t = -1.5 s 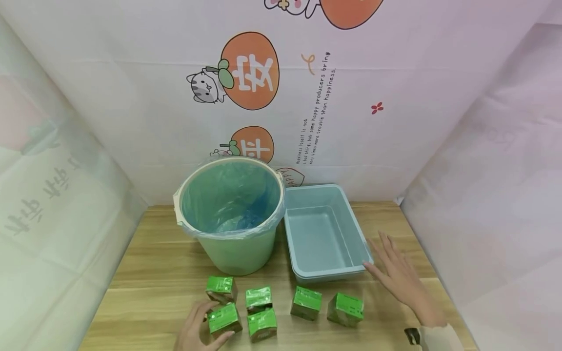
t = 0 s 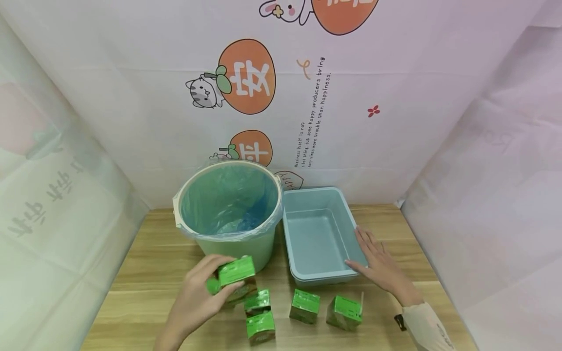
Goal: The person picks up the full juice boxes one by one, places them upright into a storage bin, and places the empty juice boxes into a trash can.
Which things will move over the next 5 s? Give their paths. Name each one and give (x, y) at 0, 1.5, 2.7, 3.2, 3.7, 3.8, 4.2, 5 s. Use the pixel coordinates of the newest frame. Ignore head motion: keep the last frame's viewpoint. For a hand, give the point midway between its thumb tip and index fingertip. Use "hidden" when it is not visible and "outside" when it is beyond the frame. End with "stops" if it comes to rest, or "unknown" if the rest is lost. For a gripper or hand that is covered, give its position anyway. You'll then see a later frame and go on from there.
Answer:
green juice box: (238, 277) (342, 254) (338, 260) stops
left hand: (246, 273) (347, 255) (328, 244) (273, 263) (238, 282) (232, 283) (225, 284) (224, 289)

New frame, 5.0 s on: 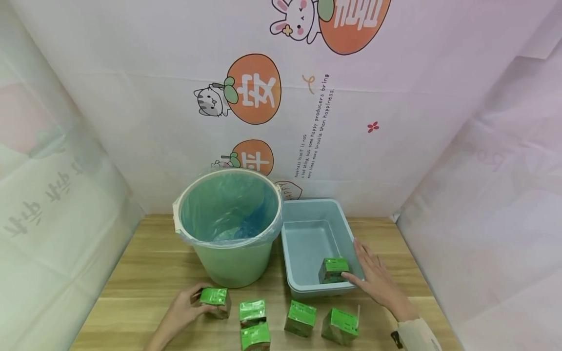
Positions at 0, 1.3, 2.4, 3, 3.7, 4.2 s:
green juice box: (215, 301) (228, 284) (303, 267) (326, 252) (321, 256) (315, 264)
left hand: (221, 297) (235, 279) (309, 261) (334, 247) (328, 251) (321, 261)

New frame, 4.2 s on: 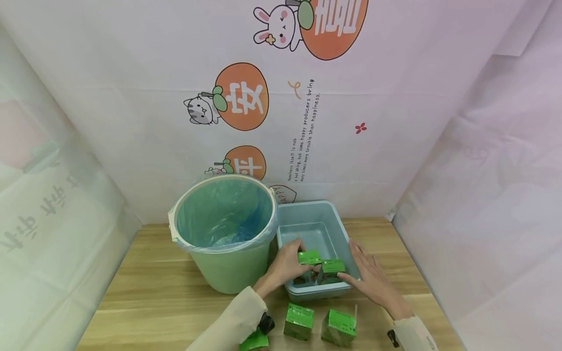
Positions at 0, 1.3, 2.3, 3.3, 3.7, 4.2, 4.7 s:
left hand: (316, 261) (313, 266) (309, 267) (284, 309) (282, 320) (277, 319) (269, 314)

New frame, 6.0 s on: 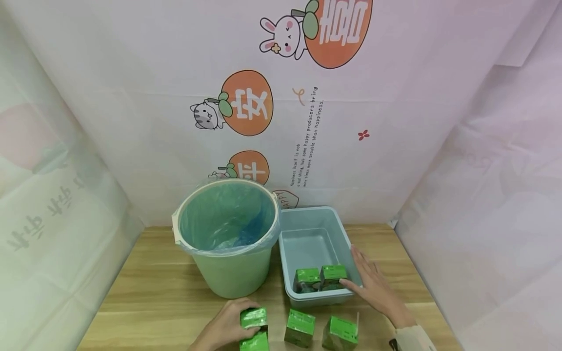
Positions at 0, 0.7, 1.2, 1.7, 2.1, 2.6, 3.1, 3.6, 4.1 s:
green juice box: (254, 321) (265, 300) (281, 283) (304, 267) (322, 255) (338, 249) (342, 251) (340, 247) (336, 254)
left hand: (267, 319) (276, 295) (292, 276) (315, 261) (334, 248) (350, 244) (353, 245) (351, 242) (344, 251)

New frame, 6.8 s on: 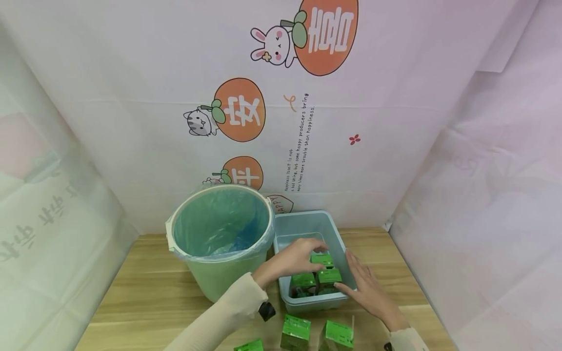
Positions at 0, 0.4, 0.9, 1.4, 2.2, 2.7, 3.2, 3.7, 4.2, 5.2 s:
green juice box: (250, 347) (250, 347) (250, 347) (250, 347) (250, 347) (250, 347) (252, 344) (250, 345) (255, 332) (268, 299)
left hand: (333, 259) (318, 270) (299, 295) (278, 319) (270, 330) (273, 342) (269, 342) (260, 346) unknown

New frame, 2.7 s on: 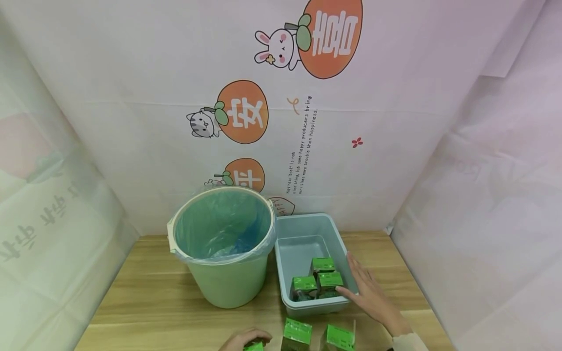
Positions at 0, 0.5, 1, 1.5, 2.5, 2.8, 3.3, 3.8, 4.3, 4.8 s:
green juice box: (254, 348) (253, 348) (251, 348) (256, 336) (271, 303) (288, 280) (310, 256) (323, 244) (324, 237) (323, 237)
left hand: (273, 345) (269, 345) (261, 349) unknown

